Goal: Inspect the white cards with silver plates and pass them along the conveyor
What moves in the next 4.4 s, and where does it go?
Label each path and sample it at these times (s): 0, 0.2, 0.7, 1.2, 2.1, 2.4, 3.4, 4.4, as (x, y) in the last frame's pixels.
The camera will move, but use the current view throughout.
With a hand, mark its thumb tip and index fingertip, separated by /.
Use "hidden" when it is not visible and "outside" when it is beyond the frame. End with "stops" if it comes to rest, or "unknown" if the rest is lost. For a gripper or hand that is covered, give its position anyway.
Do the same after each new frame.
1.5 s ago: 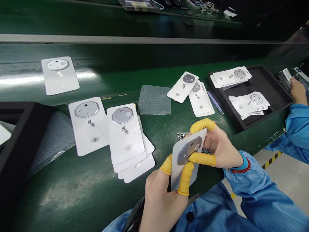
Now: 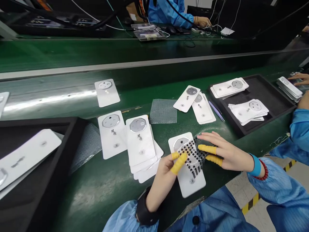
white card with silver plate: (187, 164) (187, 164) (187, 164) (181, 161) (185, 169) (186, 167) (188, 170) (251, 109)
clear sheet of black dot stickers: (194, 155) (191, 154) (192, 158) (205, 150) (196, 153) stops
right hand: (210, 157)/(199, 147) (199, 160)/(190, 152) (186, 158)/(181, 157) (205, 141)/(203, 141) (184, 159)/(186, 135) (185, 161)/(185, 138) (185, 162)/(182, 145) (260, 97)/(263, 97)

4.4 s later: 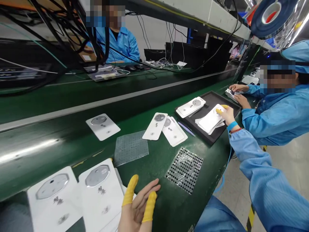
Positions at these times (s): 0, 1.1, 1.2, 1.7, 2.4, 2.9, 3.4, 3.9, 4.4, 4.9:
white card with silver plate: (103, 126) (103, 126) (103, 126) (103, 126) (103, 126) (128, 117) (131, 114) (164, 173) (170, 180) (174, 183)
clear sheet of black dot stickers: (185, 170) (174, 179) (172, 180) (167, 178) (172, 177) (173, 176) (173, 169) (170, 170) stops
right hand: (214, 108)/(217, 107) (174, 187)/(169, 183) (168, 181)/(165, 183) (162, 188)/(161, 187) (176, 190)/(168, 192) (175, 176)/(172, 179) (175, 172)/(175, 174) (170, 154)/(168, 154) (164, 175)/(165, 174) (166, 177)/(175, 155)

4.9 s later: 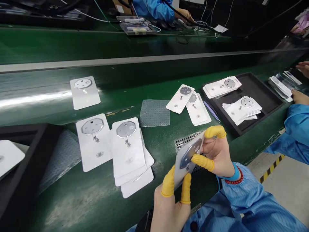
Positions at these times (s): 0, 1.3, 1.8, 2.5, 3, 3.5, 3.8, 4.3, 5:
white card with silver plate: (188, 160) (191, 163) (193, 168) (186, 174) (184, 177) (183, 177) (180, 180) (176, 184) (184, 181)
left hand: (186, 178)/(175, 163) (184, 185)/(179, 165) (195, 179)/(182, 153) (184, 182)/(180, 161) (183, 180)/(180, 158) (186, 177)/(181, 156) (178, 175)/(178, 161) (179, 173)/(172, 160) (175, 173)/(176, 160)
right hand: (195, 160)/(207, 138) (194, 159)/(205, 136) (192, 157)/(197, 132) (188, 167)/(188, 138) (186, 166)/(185, 139) (185, 164)/(183, 136) (182, 168)/(179, 141) (184, 167)/(176, 142) (179, 165)/(178, 140)

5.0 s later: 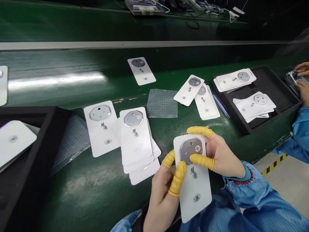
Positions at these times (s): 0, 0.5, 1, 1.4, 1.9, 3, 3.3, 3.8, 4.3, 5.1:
white card with silver plate: (193, 175) (192, 180) (186, 180) (194, 185) (189, 191) (167, 177) (165, 170) (160, 161) (200, 177) (200, 177)
clear sheet of black dot stickers: (196, 141) (196, 141) (196, 141) (196, 141) (196, 141) (196, 141) (200, 151) (199, 147) (196, 157) (193, 154)
left hand: (186, 167)/(185, 154) (183, 173)/(185, 152) (180, 178)/(178, 152) (181, 177)/(177, 155) (190, 169)/(178, 153) (168, 153)/(148, 142) (163, 150)/(143, 139) (152, 148)/(125, 131) (197, 164)/(197, 164) (188, 158)/(188, 165)
right hand: (190, 160)/(188, 134) (193, 163)/(187, 135) (189, 164)/(184, 138) (198, 170)/(186, 131) (191, 169)/(178, 133) outside/(200, 194) (207, 152)/(201, 147) (198, 148)/(193, 146) (200, 161)/(193, 156) (196, 165)/(187, 164)

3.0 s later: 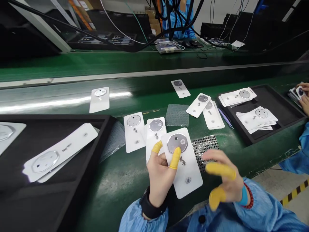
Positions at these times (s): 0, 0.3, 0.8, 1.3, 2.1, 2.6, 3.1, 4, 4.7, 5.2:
white card with silver plate: (182, 162) (180, 159) (176, 154) (205, 167) (205, 167) (205, 167) (195, 156) (190, 153) (195, 160) (198, 163)
clear sheet of black dot stickers: (206, 151) (206, 153) (205, 150) (203, 156) (200, 154) (199, 153) (210, 146) (199, 141) stops
left hand: (182, 149)/(167, 141) (179, 147)/(164, 139) (171, 146)/(152, 133) (203, 161)/(203, 163) (196, 158)/(196, 164) (198, 157)/(194, 155) (193, 157)/(175, 136) (185, 171)/(196, 152) (194, 172)/(194, 168) (196, 177)/(197, 172)
right hand: (211, 202)/(205, 171) (212, 155)/(207, 150) (205, 152)/(200, 149) (206, 159)/(200, 154) (202, 163)/(195, 162) (209, 162)/(205, 160) (213, 151)/(208, 149) (195, 156)/(194, 157) (195, 159)/(204, 136) (198, 164)/(198, 145)

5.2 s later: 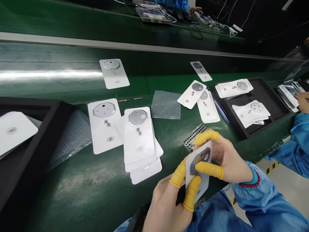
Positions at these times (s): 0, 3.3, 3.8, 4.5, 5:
white card with silver plate: (198, 171) hidden (184, 164) stops
clear sheet of black dot stickers: (197, 140) (202, 147) (209, 161) (198, 144) (199, 143)
right hand: (198, 172)/(198, 147) (196, 162)/(195, 146) (222, 168)/(210, 165) (201, 155)/(197, 153) (192, 151)/(189, 149)

